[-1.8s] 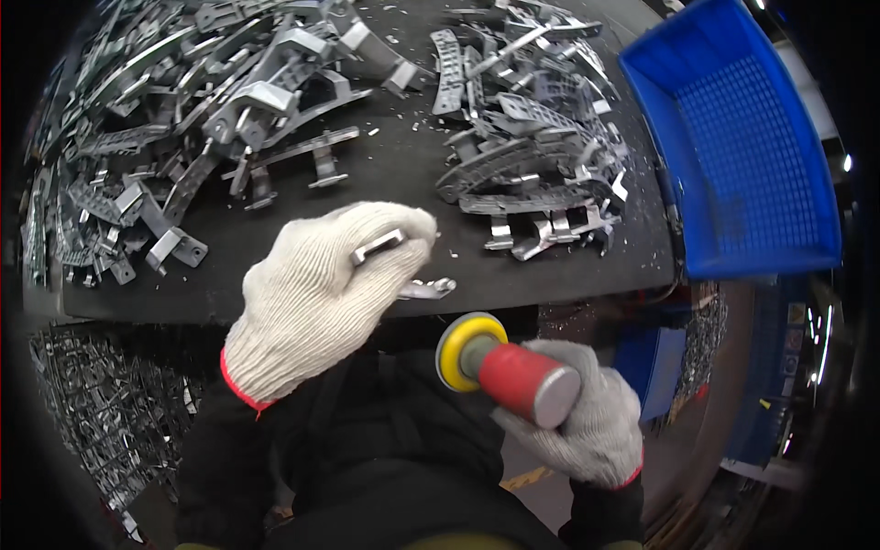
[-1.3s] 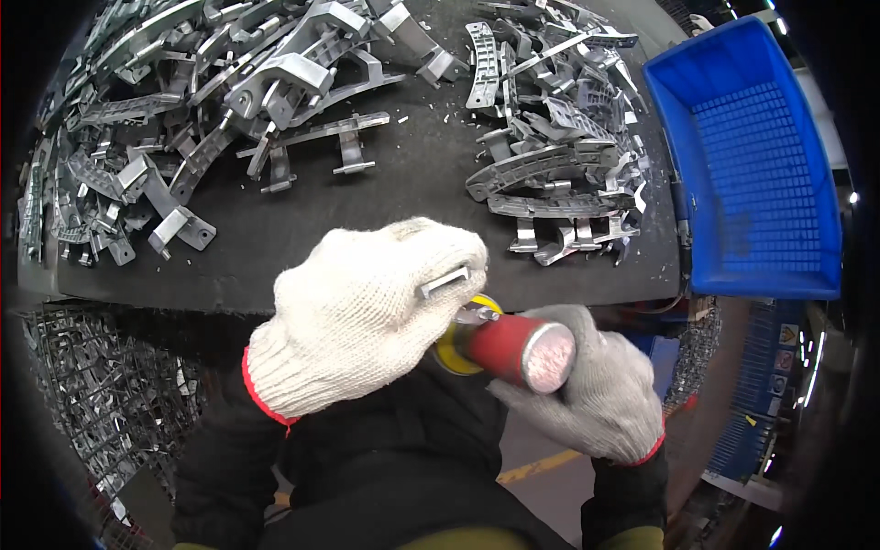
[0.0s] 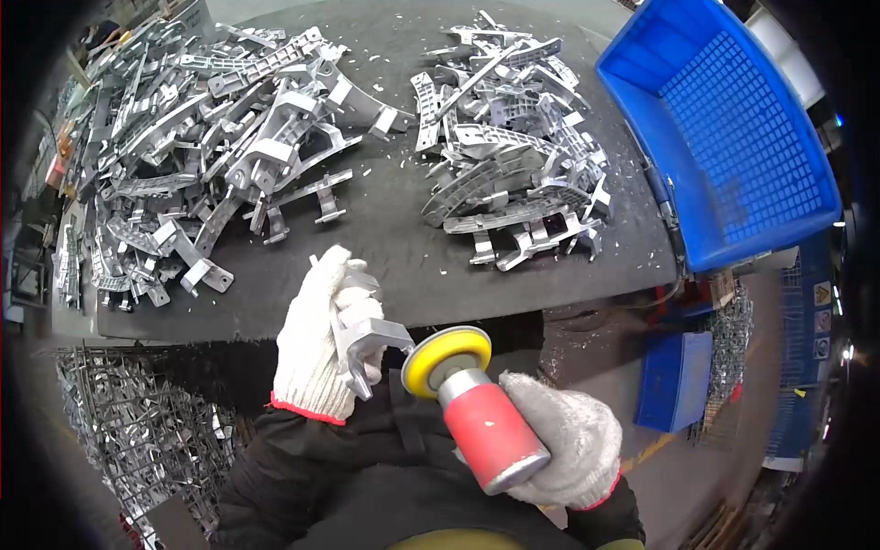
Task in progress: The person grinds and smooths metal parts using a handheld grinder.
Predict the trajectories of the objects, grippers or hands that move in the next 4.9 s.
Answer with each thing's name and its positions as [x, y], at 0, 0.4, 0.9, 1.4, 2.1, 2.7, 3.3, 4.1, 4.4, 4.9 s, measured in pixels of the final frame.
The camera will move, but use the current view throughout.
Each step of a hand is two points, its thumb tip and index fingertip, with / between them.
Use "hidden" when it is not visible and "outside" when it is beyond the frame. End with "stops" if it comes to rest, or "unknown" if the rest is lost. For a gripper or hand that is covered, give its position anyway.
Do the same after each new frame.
red handheld grinder with yellow disc: [480, 415] [519, 370] [510, 380] [520, 386] [510, 394] [502, 386] [421, 335] [368, 365] [432, 397] [493, 375]
curved metal hinge bracket: [352, 327] [244, 250] hidden hidden hidden hidden hidden hidden hidden hidden
curved metal hinge bracket: [478, 179] [478, 179] [507, 170] [391, 134] [323, 184] [383, 320] [385, 334] [400, 323] [364, 321] [430, 320]
curved metal hinge bracket: hidden hidden hidden [394, 184] [323, 249] [344, 132] stops
left hand: [332, 254]/[356, 264] [203, 141]/[245, 152] [519, 205]/[506, 160] [377, 126]/[368, 130] [282, 187]/[283, 189] [329, 340]/[343, 330] [338, 352]/[354, 346] [338, 344]/[357, 339] [310, 333]/[317, 310] [440, 312]/[451, 296]
right hand: [475, 452]/[496, 383] [492, 415]/[538, 348] [488, 419]/[536, 364] [500, 420]/[545, 373] [492, 427]/[532, 377] [489, 426]/[520, 368] [418, 388]/[437, 307] [373, 404]/[379, 334] [431, 437]/[451, 371] [483, 412]/[522, 355]

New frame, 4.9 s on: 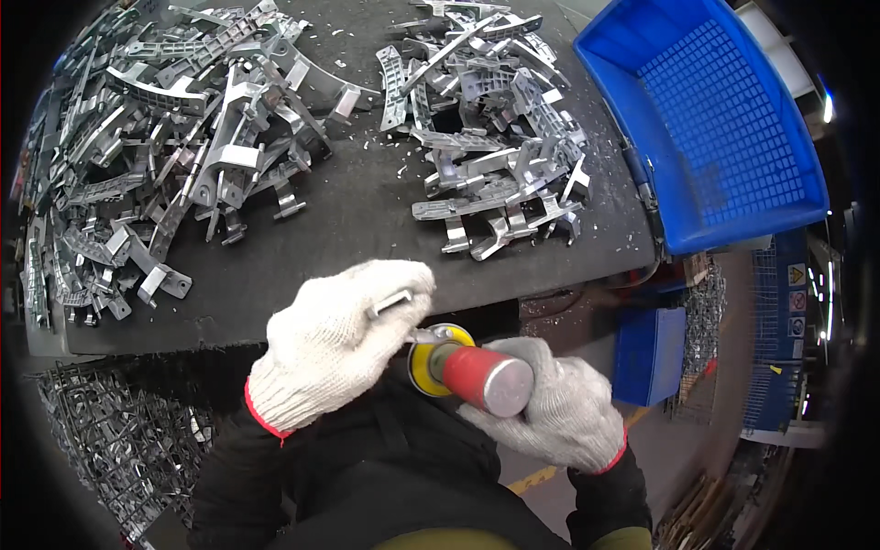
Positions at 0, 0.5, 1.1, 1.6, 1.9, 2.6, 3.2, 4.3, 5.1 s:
red handheld grinder with yellow disc: [473, 373] [556, 416] [535, 385] [481, 376] [495, 356] [478, 376] [457, 363] [309, 360] [474, 364]
curved metal hinge bracket: [403, 316] [431, 340] [318, 293] [323, 320] [84, 56] hidden hidden hidden hidden
curved metal hinge bracket: [304, 126] [304, 126] [304, 126] [304, 126] [304, 126] [316, 123] [332, 311] [349, 312] [399, 310]
left hand: [414, 310]/[424, 292] [424, 327]/[435, 305] [281, 216]/[321, 218] [282, 243]/[324, 263] unknown
right hand: [465, 412]/[503, 351] [522, 453]/[566, 377] [503, 427]/[553, 366] [455, 429]/[487, 350] [471, 406]/[515, 333] [462, 416]/[501, 357] [453, 397]/[486, 333] [327, 404]/[325, 334] [464, 404]/[503, 342]

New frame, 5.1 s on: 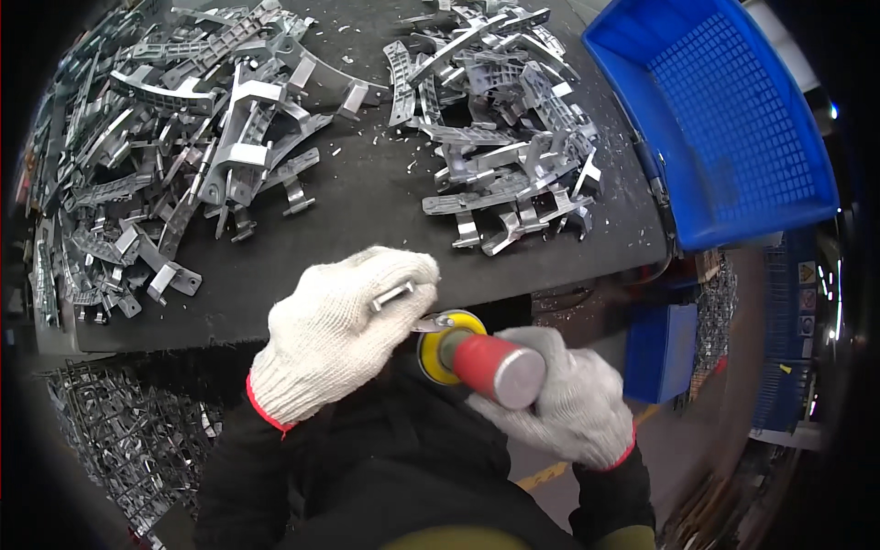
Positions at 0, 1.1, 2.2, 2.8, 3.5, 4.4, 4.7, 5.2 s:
red handheld grinder with yellow disc: [484, 362] [547, 381] [511, 356] [516, 368] [396, 326] [369, 386] [498, 391] [468, 342]
curved metal hinge bracket: [410, 307] [331, 269] hidden hidden hidden hidden hidden hidden
curved metal hinge bracket: [477, 199] [477, 199] [477, 199] [356, 290] [350, 318] [347, 310] [391, 323] [408, 303]
left hand: [415, 298]/[426, 282] [321, 242]/[346, 217] [343, 170]/[352, 135] [327, 339]/[332, 304] [322, 354]/[340, 347] [310, 341]/[327, 326] [346, 326]/[361, 286] [401, 289]/[418, 267]
right hand: [474, 401]/[514, 340] [522, 426]/[567, 360] [493, 394]/[534, 344] [498, 402]/[536, 355] [395, 370]/[419, 294] [374, 433]/[386, 356] [474, 434]/[509, 365] [461, 382]/[499, 320]

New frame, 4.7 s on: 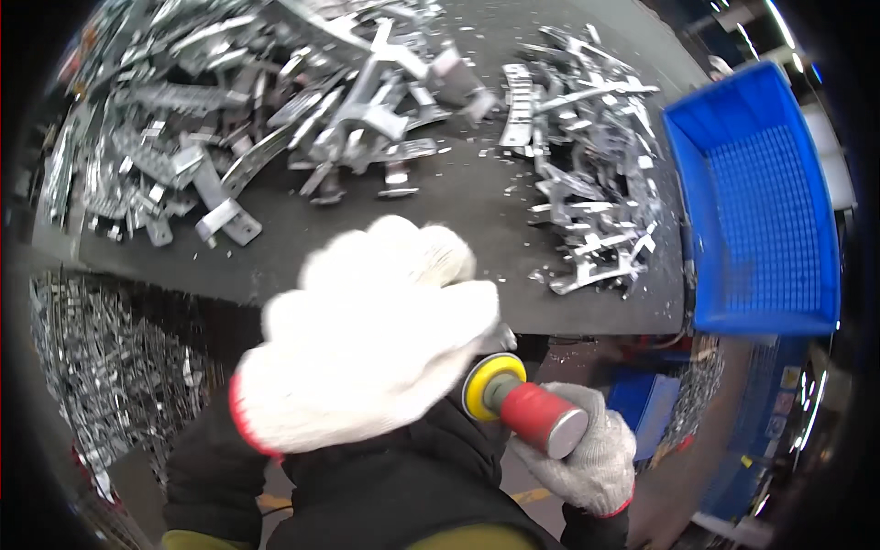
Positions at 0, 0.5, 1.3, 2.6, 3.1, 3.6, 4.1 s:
red handheld grinder with yellow disc: [528, 408] [519, 361] [557, 408] [546, 378] [511, 402] [520, 400] [483, 380]
curved metal hinge bracket: [492, 338] [495, 319] [491, 331] hidden hidden hidden hidden
curved metal hinge bracket: hidden [587, 233] [587, 233] [587, 233] [592, 223] [476, 258] [365, 291]
curved metal hinge bracket: hidden hidden hidden hidden hidden [564, 274] [516, 276]
left hand: [423, 329]/[455, 294] [477, 302]/[495, 285] [488, 313]/[500, 295] unknown
right hand: [498, 445]/[543, 387] [506, 397]/[548, 346] [539, 452]/[592, 387] [518, 407]/[576, 366] [494, 426]/[537, 398] [499, 428]/[541, 394] [471, 419]/[504, 367]

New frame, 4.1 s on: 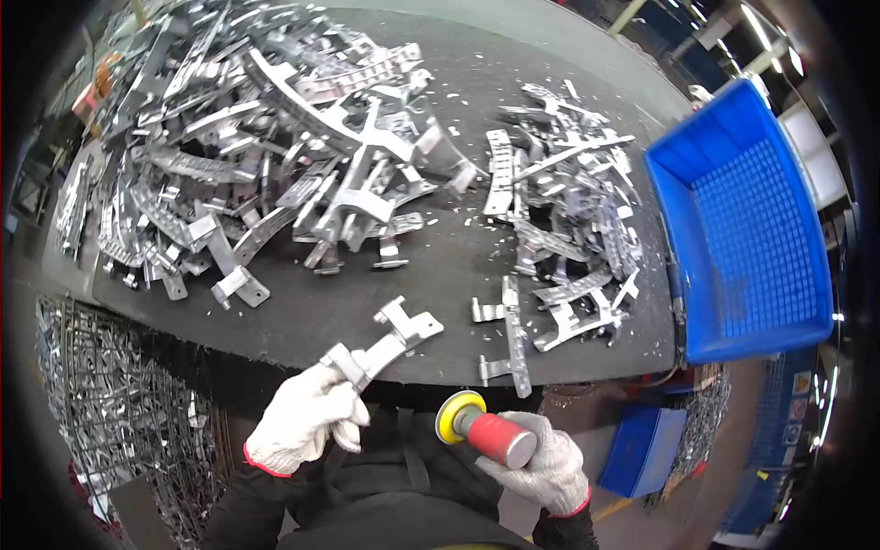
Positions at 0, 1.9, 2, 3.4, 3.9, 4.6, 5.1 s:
red handheld grinder with yellow disc: [488, 432] [482, 466] [481, 458] [515, 462] [534, 448] [544, 435] [553, 460]
curved metal hinge bracket: [382, 349] [436, 396] [429, 392] [433, 393] [373, 370] [296, 34] hidden
left hand: [348, 396]/[359, 372] [396, 378]/[424, 360] [406, 368]/[430, 350] [444, 381]/[451, 370] [352, 300]/[382, 305] [244, 58]/[287, 76] [498, 294]/[486, 275]
right hand: [476, 467]/[508, 420] [464, 504]/[505, 451] [464, 500]/[505, 446] [490, 513]/[535, 432] [500, 484]/[550, 437] [515, 468]/[565, 425] [525, 484]/[573, 452]

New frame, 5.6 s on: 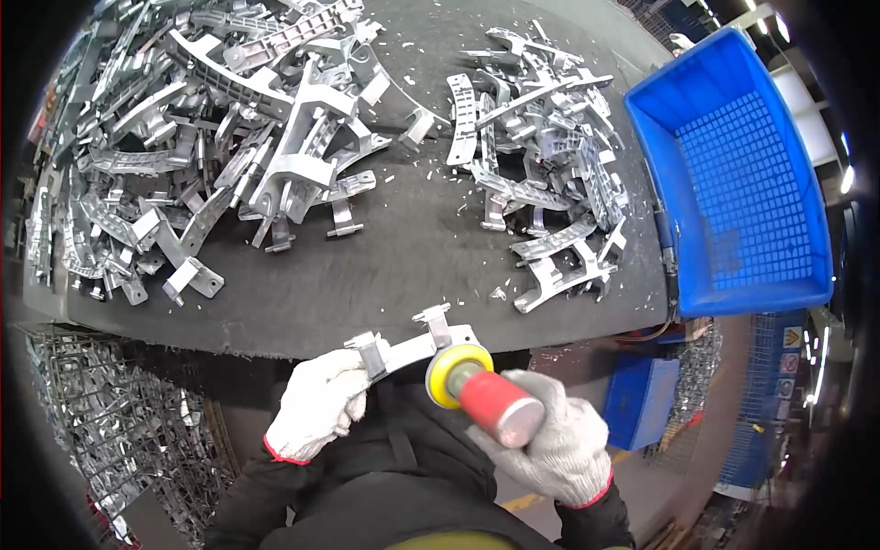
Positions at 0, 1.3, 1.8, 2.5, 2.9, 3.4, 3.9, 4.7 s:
red handheld grinder with yellow disc: [487, 397] [436, 425] [523, 409] [569, 431] [563, 426] [527, 419] [564, 404] [520, 401]
curved metal hinge bracket: [408, 349] [385, 343] [448, 329] [469, 362] [399, 307] [394, 352] hidden hidden
curved metal hinge bracket: [564, 280] [564, 280] [564, 280] [564, 280] [564, 280] [564, 280] [564, 280] [390, 359]
left hand: [358, 377]/[373, 371] [336, 369]/[345, 346] [455, 325]/[465, 307] [474, 351]/[482, 335] [421, 281]/[428, 281] [353, 256]/[386, 292] [237, 70]/[307, 55] [336, 371]/[327, 348]
right hand: [471, 432]/[517, 371] [438, 464]/[465, 403] [501, 444]/[548, 392] [533, 481]/[588, 411] [533, 464]/[580, 414] [492, 463]/[543, 397] [534, 430]/[580, 397] [498, 432]/[544, 390]

